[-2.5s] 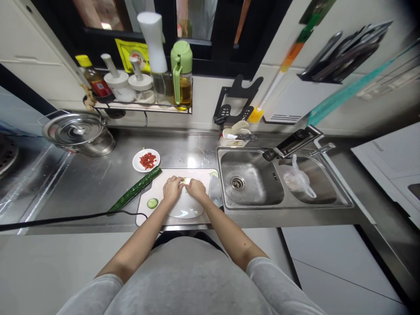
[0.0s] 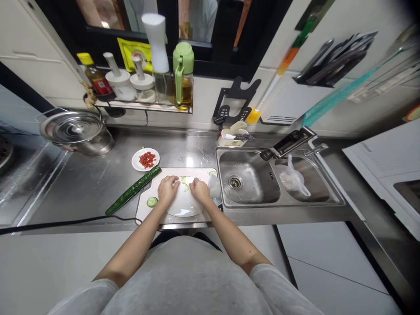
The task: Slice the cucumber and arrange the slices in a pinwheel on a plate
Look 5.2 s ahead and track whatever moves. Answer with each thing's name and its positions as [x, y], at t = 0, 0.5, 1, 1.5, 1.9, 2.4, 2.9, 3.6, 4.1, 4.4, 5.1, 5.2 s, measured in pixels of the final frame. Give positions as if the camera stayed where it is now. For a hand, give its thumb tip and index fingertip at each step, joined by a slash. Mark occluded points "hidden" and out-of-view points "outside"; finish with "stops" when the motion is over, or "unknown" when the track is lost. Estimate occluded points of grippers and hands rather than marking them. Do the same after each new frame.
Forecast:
thin cucumber slice: [152, 201] [152, 201] [152, 202] [153, 201] [153, 203] [167, 198] [175, 194] [175, 188] [174, 187] [176, 187] [182, 187] [182, 185]
left hand: [178, 182]/[178, 180] [146, 196]/[145, 193] [152, 202]/[149, 199] [151, 202]/[151, 198] [150, 202]/[152, 202] [167, 195]/[164, 190] [173, 190]/[170, 187] [177, 188]/[172, 181] [177, 188]/[171, 179] [177, 189]/[172, 179] [183, 189]/[179, 181] [183, 189]/[181, 181]
right hand: [192, 184]/[193, 185] [211, 188]/[213, 193] [207, 191]/[209, 196] [203, 193]/[206, 198] [200, 195]/[203, 199] [179, 194]/[179, 191] [180, 190]/[180, 191] [180, 190]/[180, 192] [180, 190]/[180, 192] [180, 191]/[181, 192] [187, 187]/[188, 188] [188, 186]/[189, 186]

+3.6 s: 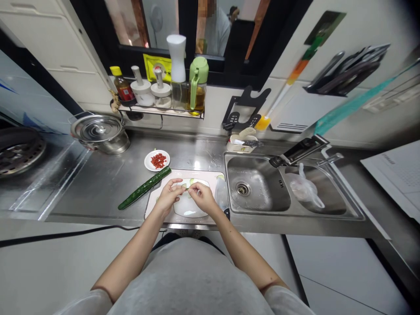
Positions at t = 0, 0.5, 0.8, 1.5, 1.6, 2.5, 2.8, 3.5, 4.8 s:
thin cucumber slice: [185, 186] [185, 185] [186, 186] [190, 187] [191, 186] stops
left hand: [187, 187]/[182, 180] [187, 187]/[181, 178] [187, 188]/[182, 178] [191, 190]/[188, 182] [192, 189]/[189, 182] [189, 186]/[190, 183] stops
right hand: [189, 190]/[189, 192] [189, 190]/[189, 192] [189, 190]/[190, 192] [195, 188]/[196, 189] [196, 187]/[197, 188] [197, 182]/[196, 183] [197, 182]/[196, 183] [197, 183]/[198, 182] [200, 184]/[202, 185]

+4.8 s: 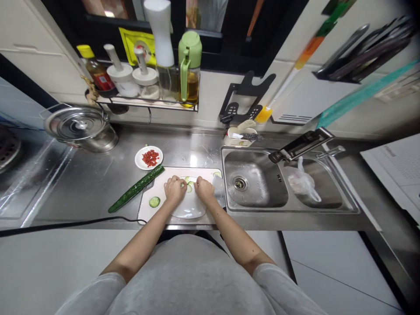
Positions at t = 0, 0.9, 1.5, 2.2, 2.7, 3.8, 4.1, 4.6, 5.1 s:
thin cucumber slice: [154, 201] [154, 201] [154, 201] [154, 201] [154, 202] [185, 195] [186, 194] [190, 195] [192, 197]
left hand: [185, 185]/[185, 185] [185, 185]/[185, 184] [175, 187]/[175, 185] [150, 197]/[149, 194] [152, 201]/[152, 199] [182, 192]/[180, 185] [183, 188]/[183, 186] [190, 194]/[187, 190] [190, 192]/[190, 189]
right hand: [195, 183]/[197, 183] [191, 186]/[192, 187] [201, 181]/[202, 182] [208, 189]/[207, 190] [208, 194]/[207, 195] [187, 192]/[189, 193] [190, 190]/[192, 191] [191, 191]/[191, 193] [193, 192]/[195, 194]

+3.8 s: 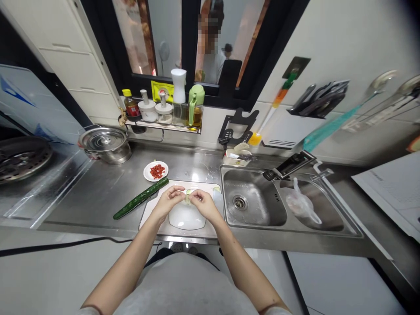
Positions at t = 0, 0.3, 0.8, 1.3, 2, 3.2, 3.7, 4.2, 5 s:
thin cucumber slice: [187, 198] [188, 197] [191, 198] [193, 200] [193, 198] [200, 205] stops
left hand: [185, 195]/[183, 190] [186, 192]/[186, 192] [191, 198]/[189, 195] [191, 196]/[191, 196] [194, 198]/[191, 193] [197, 205]/[198, 201] stops
right hand: [189, 196]/[190, 198] [192, 194]/[193, 196] [193, 196]/[192, 198] [194, 197]/[195, 200] [195, 200]/[196, 203] [203, 208]/[202, 207] [202, 213]/[202, 213] stops

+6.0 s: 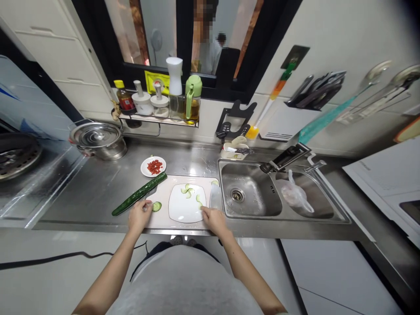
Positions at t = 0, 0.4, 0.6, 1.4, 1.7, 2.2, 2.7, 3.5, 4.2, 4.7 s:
thin cucumber slice: [156, 207] [156, 205] [156, 205] [158, 203] [172, 194] [181, 190] [185, 190] [188, 188] [194, 199] [197, 201]
left hand: [151, 204]/[150, 202] [155, 206]/[153, 202] [156, 207]/[154, 203] [159, 202]/[158, 198] [171, 191]/[170, 184] [180, 181]/[179, 178] [188, 183]/[183, 174] [190, 183]/[186, 172] [194, 201]/[193, 196] [195, 208]/[195, 202]
right hand: [204, 212]/[201, 208] [201, 214]/[200, 210] [201, 213]/[200, 208] [190, 203]/[188, 200] [177, 192]/[175, 189] [185, 185]/[182, 186] [190, 186]/[189, 188] [194, 185]/[193, 188] [197, 198]/[196, 199] [200, 197]/[197, 199]

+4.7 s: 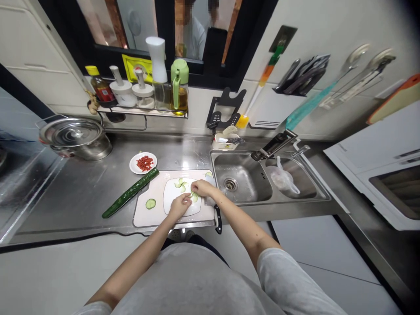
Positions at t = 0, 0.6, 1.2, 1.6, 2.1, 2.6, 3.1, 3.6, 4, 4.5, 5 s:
left hand: [191, 201]/[191, 195] [186, 197]/[189, 194] [189, 197]/[191, 195] [190, 196]/[191, 195] [191, 196]/[192, 195] [191, 196]/[192, 194] [173, 189]/[172, 188] [157, 193]/[156, 192] [157, 194]/[157, 193] [186, 202]/[187, 199] [190, 201]/[193, 197]
right hand: [195, 189]/[193, 192] [196, 194]/[196, 193] [198, 192]/[197, 192] [199, 191]/[197, 192] [199, 190]/[197, 191] [198, 191]/[197, 191] [204, 191]/[203, 190] [201, 192]/[202, 192] [199, 192]/[197, 190] [201, 196]/[198, 195] [198, 201]/[196, 199]

